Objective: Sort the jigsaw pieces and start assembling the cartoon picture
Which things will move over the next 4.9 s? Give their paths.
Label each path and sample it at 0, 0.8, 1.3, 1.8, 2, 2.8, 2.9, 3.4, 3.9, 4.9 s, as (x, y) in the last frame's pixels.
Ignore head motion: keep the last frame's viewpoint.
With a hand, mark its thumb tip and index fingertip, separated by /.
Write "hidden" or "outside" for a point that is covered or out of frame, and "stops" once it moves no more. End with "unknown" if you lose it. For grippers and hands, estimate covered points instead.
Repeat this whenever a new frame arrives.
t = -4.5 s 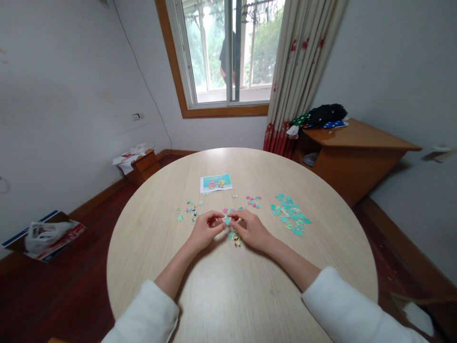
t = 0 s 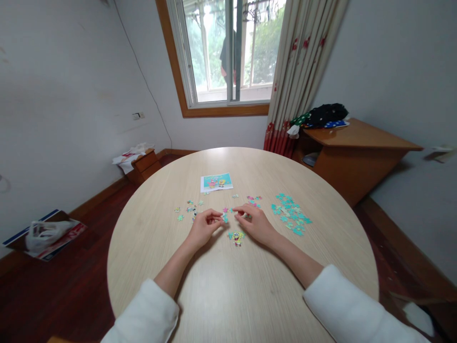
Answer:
turquoise jigsaw piece: (226, 218) (214, 207) stops
pale green and white jigsaw piece: hidden hidden hidden hidden hidden hidden hidden (207, 201) (212, 197) (209, 186)
left hand: (226, 222)/(222, 218) (212, 209)/(212, 206) (210, 203)/(211, 200) (212, 205)/(212, 205) (211, 206)/(212, 205) (205, 197)/(208, 195) (205, 197)/(208, 196) (206, 201)/(206, 201) (211, 196)/(212, 194) (212, 186)/(212, 183)
right hand: (237, 215)/(232, 212) (253, 207)/(249, 207) (251, 210)/(246, 210) stops

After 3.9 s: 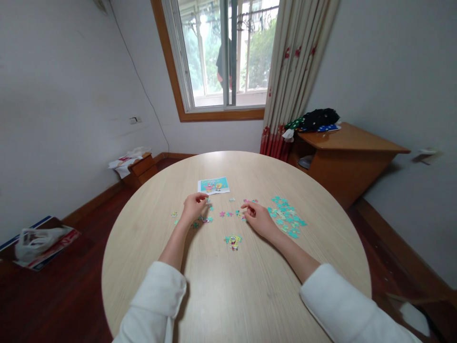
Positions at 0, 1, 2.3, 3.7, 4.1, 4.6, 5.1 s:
pale green and white jigsaw piece: (208, 201) (205, 191) stops
left hand: (208, 200)/(209, 198) (208, 190)/(208, 188) (205, 189)/(202, 191) (206, 191)/(207, 190) stops

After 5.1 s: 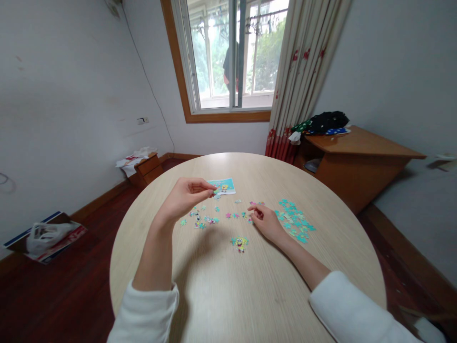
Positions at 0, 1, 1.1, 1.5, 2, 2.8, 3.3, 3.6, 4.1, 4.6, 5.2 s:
pale green and white jigsaw piece: (216, 191) (221, 196) (221, 197) (221, 198) (223, 200) (224, 201) (227, 217) (230, 226) (233, 227) (235, 228) (221, 223)
left hand: (216, 194)/(217, 193) (221, 197)/(221, 197) (222, 198)/(221, 197) (222, 198)/(221, 198) (224, 200)/(222, 200) (223, 201)/(224, 202) (225, 215)/(226, 216) (227, 225)/(229, 224) (232, 228)/(228, 225) (237, 226)/(230, 224) (221, 220)/(221, 220)
right hand: (252, 214)/(248, 212) (252, 214)/(248, 213) (252, 214)/(248, 212) (252, 214)/(248, 213) (252, 215)/(247, 214) (249, 214)/(245, 214) (245, 216)/(238, 214) (240, 221)/(234, 219) (236, 232)/(229, 219) (236, 228)/(232, 224) (240, 223)/(234, 222)

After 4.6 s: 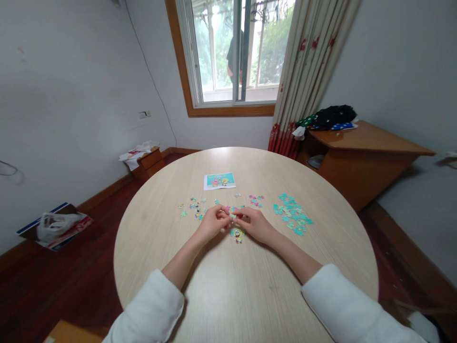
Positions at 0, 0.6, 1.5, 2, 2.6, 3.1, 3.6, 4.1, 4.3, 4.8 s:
pale green and white jigsaw piece: (233, 220) (220, 214) (223, 217) stops
blue patterned jigsaw piece: (191, 207) (191, 207) (191, 207) (191, 207) (191, 207) (192, 207) (200, 206) (210, 205) (224, 220) (230, 235)
left hand: (235, 218)/(228, 216) (220, 212)/(220, 212) (223, 217)/(223, 217) (190, 206)/(188, 202) (190, 207)/(192, 206) (191, 208)/(191, 207) unknown

